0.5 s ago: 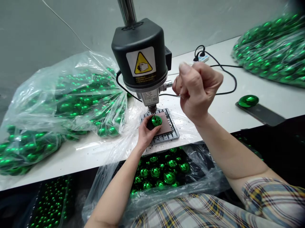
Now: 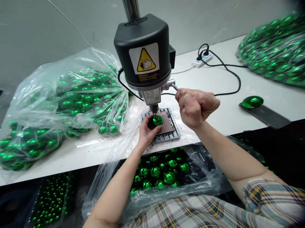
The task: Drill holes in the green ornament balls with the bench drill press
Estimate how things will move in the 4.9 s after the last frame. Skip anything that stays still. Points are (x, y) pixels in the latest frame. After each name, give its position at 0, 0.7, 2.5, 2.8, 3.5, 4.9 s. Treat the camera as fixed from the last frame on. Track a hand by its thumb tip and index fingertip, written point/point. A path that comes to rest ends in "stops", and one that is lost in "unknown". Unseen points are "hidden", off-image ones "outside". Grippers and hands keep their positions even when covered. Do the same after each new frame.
green ornament ball: (157, 120) (148, 129) hidden hidden hidden hidden
green ornament ball: hidden hidden hidden hidden (140, 130) (152, 120)
drill press feed lever: (178, 90) (176, 65) (170, 62) (173, 64) (176, 67) (176, 63)
left hand: (162, 125)/(155, 115) (154, 133)/(146, 124) unknown
right hand: (183, 98)/(190, 112) (178, 12)/(181, 42) (168, 5)/(175, 48) (172, 11)/(177, 46) outside/(181, 44) outside/(177, 38)

